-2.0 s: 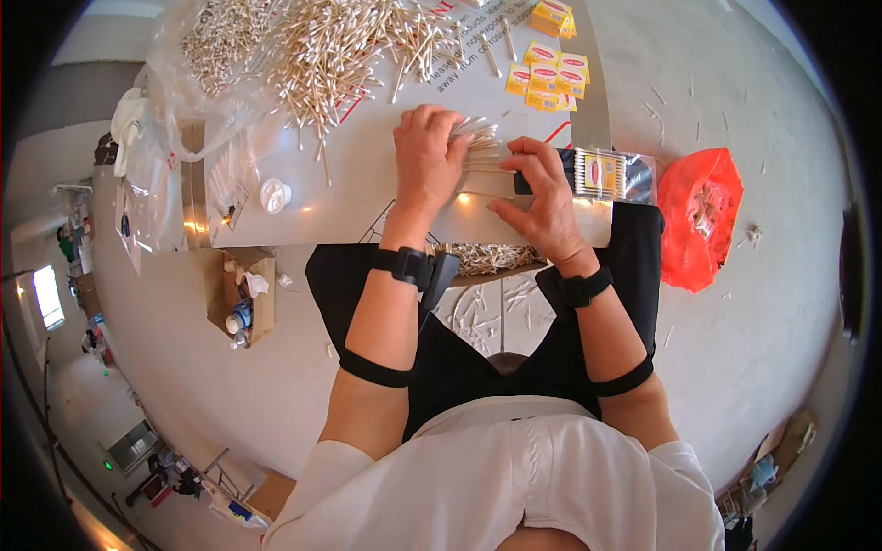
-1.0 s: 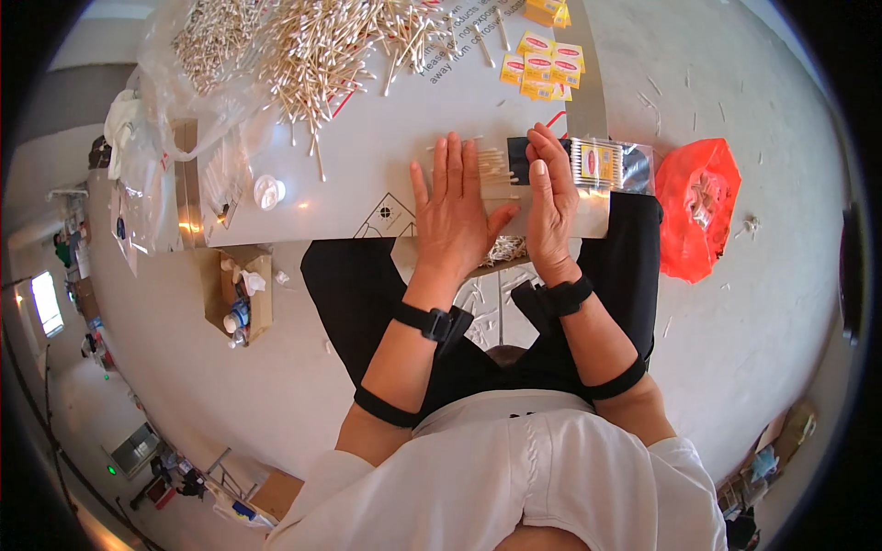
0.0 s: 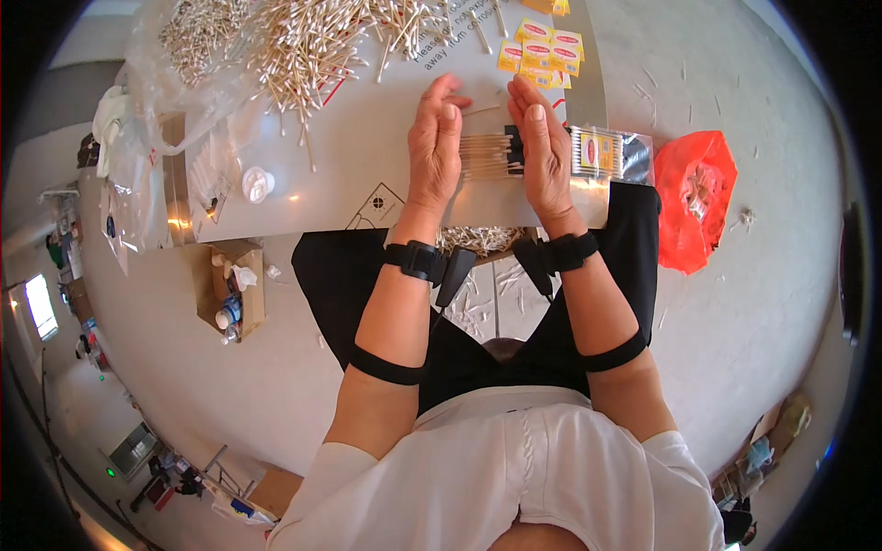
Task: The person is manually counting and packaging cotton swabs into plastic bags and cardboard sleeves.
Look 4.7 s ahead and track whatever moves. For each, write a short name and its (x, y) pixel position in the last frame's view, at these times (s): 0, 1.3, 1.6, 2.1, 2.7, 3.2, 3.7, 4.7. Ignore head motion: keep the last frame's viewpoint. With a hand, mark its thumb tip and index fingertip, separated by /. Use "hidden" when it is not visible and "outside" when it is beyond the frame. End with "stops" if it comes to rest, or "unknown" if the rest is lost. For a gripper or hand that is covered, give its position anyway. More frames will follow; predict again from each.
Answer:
bunch of cotton swabs: (484, 156) (489, 152) (488, 152) (499, 151) (500, 148) (502, 149) (498, 149) (488, 148)
left hand: (447, 102)/(447, 74) (427, 126)/(422, 96) (435, 124)/(436, 98) (514, 186)/(482, 125) stops
right hand: (539, 107)/(523, 81) (565, 132)/(549, 105) (536, 116)/(523, 93) (571, 151)/(555, 136) (540, 116)/(536, 83) (530, 142)/(536, 102) (526, 165)/(527, 136) (538, 174)/(533, 161)

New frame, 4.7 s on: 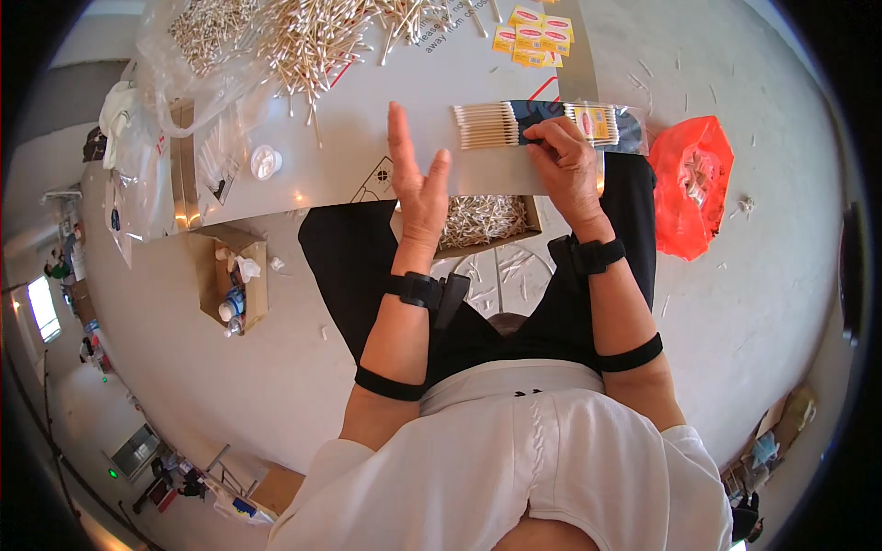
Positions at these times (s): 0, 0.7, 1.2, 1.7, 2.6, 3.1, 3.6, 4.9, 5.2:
right hand: (535, 149)/(530, 136) (528, 149)/(524, 136) (526, 149)/(522, 141) (525, 148)/(522, 136) (520, 146)/(519, 125) (517, 145)/(516, 123) (514, 149)/(516, 114) (504, 166)/(523, 110) (518, 161)/(548, 100)

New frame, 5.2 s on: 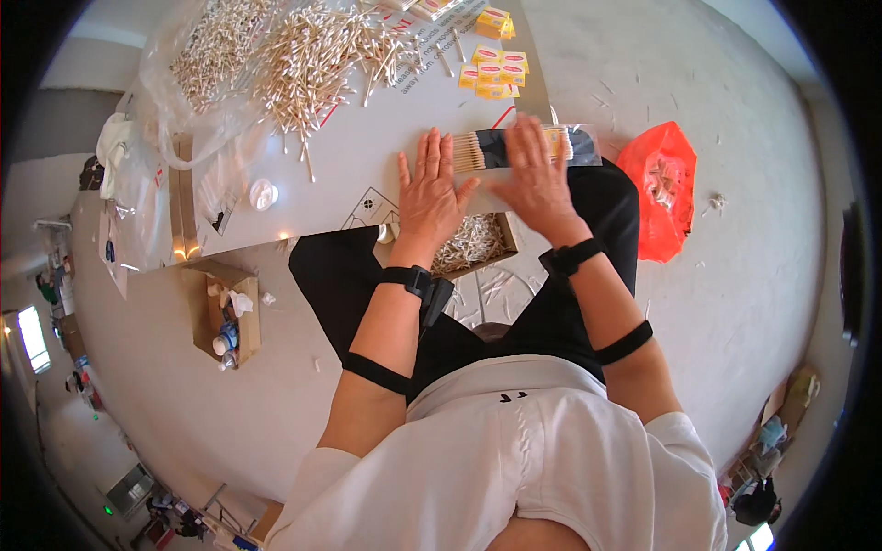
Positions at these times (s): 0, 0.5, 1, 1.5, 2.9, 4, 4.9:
bunch of cotton swabs: (464, 150) (494, 147) (514, 147) (525, 146) hidden hidden hidden
bunch of cotton swabs: hidden hidden hidden hidden hidden (359, 72) (430, 140)
flat black guide card: (496, 147) (520, 145) (506, 143) (490, 141) (517, 135) (482, 121) (482, 121)
left hand: (472, 179)/(445, 134) (504, 179)/(478, 129) (533, 176)/(503, 127) (537, 175)/(512, 126) (508, 127)/(494, 103) (382, 80)/(372, 76) (420, 158)/(411, 133)
right hand: (487, 184)/(510, 127) (525, 175)/(553, 125) unknown

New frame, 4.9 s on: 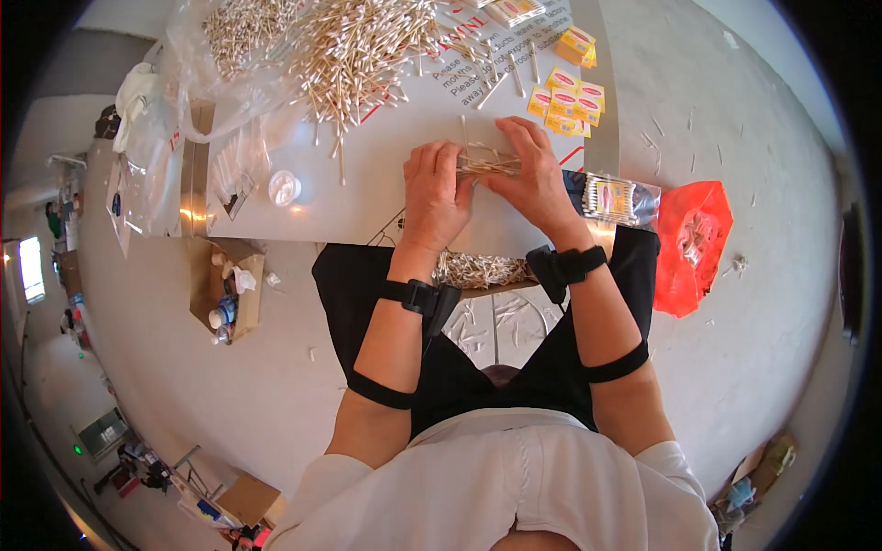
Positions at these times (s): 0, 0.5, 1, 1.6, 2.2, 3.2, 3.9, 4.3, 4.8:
bunch of cotton swabs: (482, 163) (485, 167) (483, 174) (490, 176) (497, 178) (492, 173) (473, 167) (475, 173) (492, 171)
left hand: (467, 180)/(464, 151) (475, 115)/(459, 104) (445, 125)/(438, 122) (466, 139)/(466, 124) (495, 189)/(487, 146) (484, 183)/(477, 132) (420, 184)/(420, 176) (453, 125)/(452, 122) (434, 207)/(430, 203)
right hand: (488, 172)/(494, 122) (496, 174)/(490, 162) (494, 185)/(494, 155) (502, 187)/(505, 150) (531, 186)/(537, 188) (516, 169)/(501, 146) (491, 177)/(486, 159) (490, 180)/(490, 169) (521, 192)/(525, 158)

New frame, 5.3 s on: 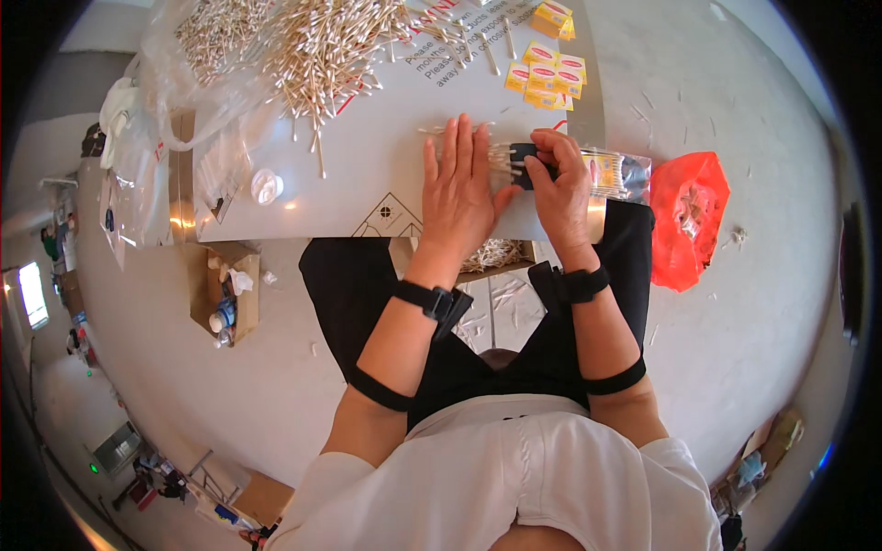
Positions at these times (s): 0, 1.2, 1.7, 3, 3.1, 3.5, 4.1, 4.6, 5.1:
left hand: (510, 188)/(482, 127) (488, 178)/(472, 135) (506, 197)/(471, 136) (515, 160)/(474, 108) (520, 186)/(491, 128) (517, 196)/(511, 139) (473, 173)/(473, 156) (466, 124)/(473, 117) (504, 215)/(501, 156)
right hand: (529, 162)/(535, 141) (550, 145)/(537, 123) (552, 143)/(534, 120) (565, 127)/(538, 109) (571, 133)/(544, 114) (574, 141)/(548, 122) (552, 111)/(533, 97) (559, 118)/(535, 103) (549, 116)/(526, 102)

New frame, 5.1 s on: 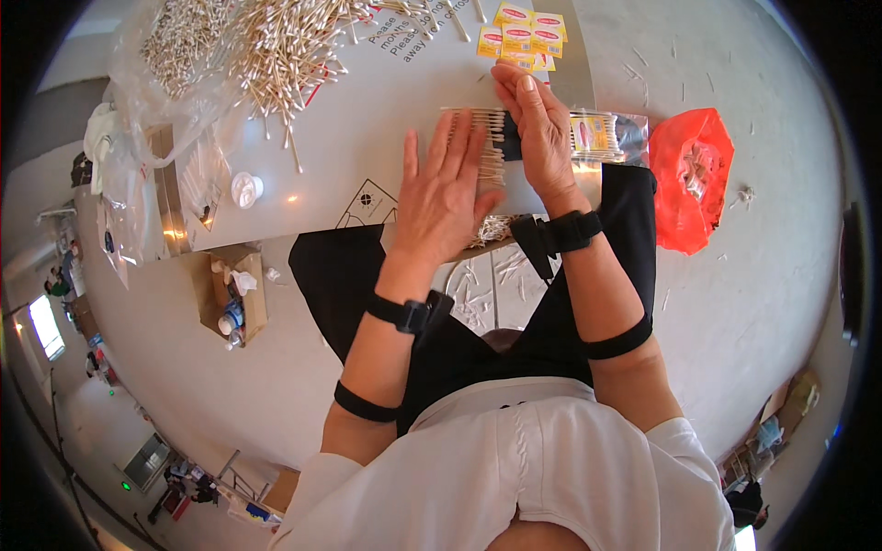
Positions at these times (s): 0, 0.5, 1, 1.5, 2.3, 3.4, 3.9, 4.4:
bunch of cotton swabs: (478, 146) (473, 146) (487, 147) (487, 141) (469, 134) (468, 127) (471, 132) (475, 133)
left hand: (490, 190)/(479, 128) (493, 198)/(453, 136) (512, 177)/(473, 113) (512, 178)/(476, 112) (409, 108)/(404, 72) (411, 100)/(386, 73) (404, 98)/(410, 63) (396, 109)/(398, 76)
right hand: (525, 79)/(500, 67) (508, 78)/(481, 71) (545, 94)/(513, 79) (544, 105)/(520, 82) (512, 85)/(498, 60) (517, 65)/(498, 45) (518, 84)/(506, 58) (534, 93)/(514, 70)

